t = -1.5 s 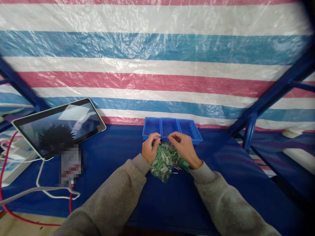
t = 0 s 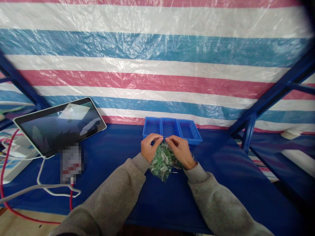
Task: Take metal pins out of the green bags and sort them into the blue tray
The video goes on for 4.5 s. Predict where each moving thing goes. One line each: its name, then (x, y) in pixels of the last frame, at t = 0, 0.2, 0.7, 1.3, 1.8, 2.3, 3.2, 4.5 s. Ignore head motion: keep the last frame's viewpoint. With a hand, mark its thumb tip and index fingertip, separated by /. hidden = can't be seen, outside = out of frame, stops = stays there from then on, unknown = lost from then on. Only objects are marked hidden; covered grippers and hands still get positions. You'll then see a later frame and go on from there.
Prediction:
small metal pin: (164, 139) (164, 140) (165, 136) (154, 125) stops
left hand: (162, 139)/(163, 138) (162, 139)/(164, 139) (161, 139)/(165, 136) (157, 135)/(158, 133) (158, 143)/(160, 143) (159, 142)/(161, 142) (166, 138)/(167, 139) (165, 137)/(165, 137)
right hand: (168, 139)/(167, 144) (172, 136)/(169, 140) (173, 137)/(170, 135) (172, 139)/(170, 140) (169, 148)/(170, 144) (171, 146)/(170, 148) (171, 139)/(170, 137) (175, 138)/(172, 131)

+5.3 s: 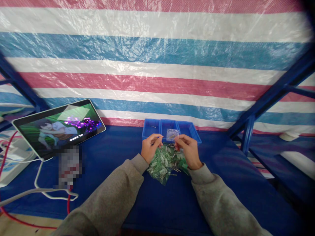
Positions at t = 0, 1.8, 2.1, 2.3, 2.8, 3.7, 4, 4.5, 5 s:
small clear plastic bag: (172, 135) hidden (184, 132) stops
small green bag of pins: hidden hidden hidden hidden hidden (167, 148) (168, 146) (166, 140) (166, 141)
right hand: (176, 138)/(176, 142) (179, 137)/(177, 136) (164, 155)/(162, 150) (164, 156)/(162, 152) (165, 152)/(163, 150) (169, 145)/(169, 146) (172, 141)/(172, 142) (170, 143)/(169, 144) (173, 143)/(168, 139)

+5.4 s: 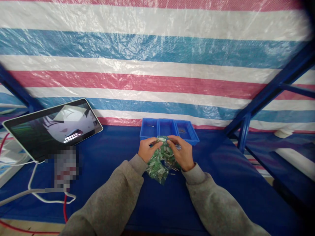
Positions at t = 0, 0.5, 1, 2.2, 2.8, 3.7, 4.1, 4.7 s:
small green bag of pins: (163, 141) (164, 141) (162, 142) (164, 137) (165, 140) (164, 139) (167, 131) (167, 131)
left hand: (163, 143)/(162, 144) (163, 143)/(163, 140) (158, 137)/(160, 140) (162, 140)/(159, 134) (165, 148)/(164, 138) (156, 136)/(156, 134) (149, 132)/(149, 131) (155, 150)/(149, 151)
right hand: (170, 142)/(168, 138) (171, 141)/(169, 140) (170, 142)/(167, 140) (175, 141)/(169, 137) (173, 140)/(170, 139) (170, 140)/(169, 141) (178, 134)/(179, 129) (167, 143)/(164, 142)

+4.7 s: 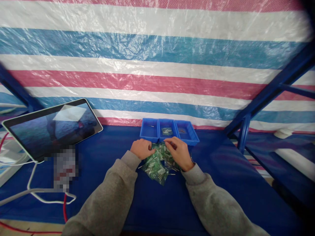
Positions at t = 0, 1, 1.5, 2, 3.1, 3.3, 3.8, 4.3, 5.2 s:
left hand: (155, 151)/(149, 151) (159, 140)/(159, 137) (162, 142)/(161, 139) (161, 141)/(160, 141) (160, 142)/(159, 144) (160, 143)/(160, 145) (159, 142)/(159, 142) stops

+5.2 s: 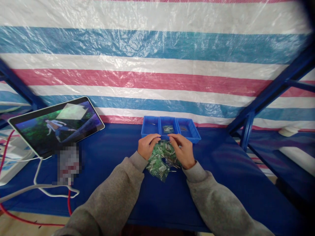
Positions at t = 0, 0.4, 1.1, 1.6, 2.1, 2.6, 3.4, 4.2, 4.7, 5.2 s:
right hand: (171, 139)/(167, 137) (165, 143)/(164, 144) (168, 141)/(166, 140) (168, 140)/(166, 142) (171, 139)/(167, 137) (172, 138)/(167, 137) (166, 143)/(163, 140) (169, 141)/(166, 138) stops

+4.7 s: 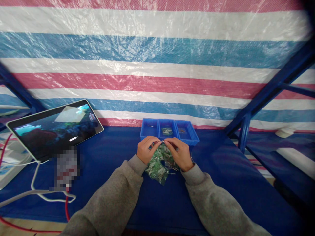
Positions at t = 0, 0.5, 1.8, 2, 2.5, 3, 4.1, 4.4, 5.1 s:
small metal pin: (162, 141) (161, 139) (162, 143) (161, 144) (160, 141) hidden (154, 131) stops
small metal pin: hidden hidden hidden hidden hidden (142, 165) (142, 165) (143, 163) (163, 140)
left hand: (161, 144)/(161, 143) (157, 142)/(159, 141) (159, 143)/(160, 135) (159, 142)/(159, 136) (158, 142)/(159, 144) (151, 131)/(151, 122) (138, 163)/(138, 164) (139, 158)/(139, 159) (161, 143)/(161, 143)

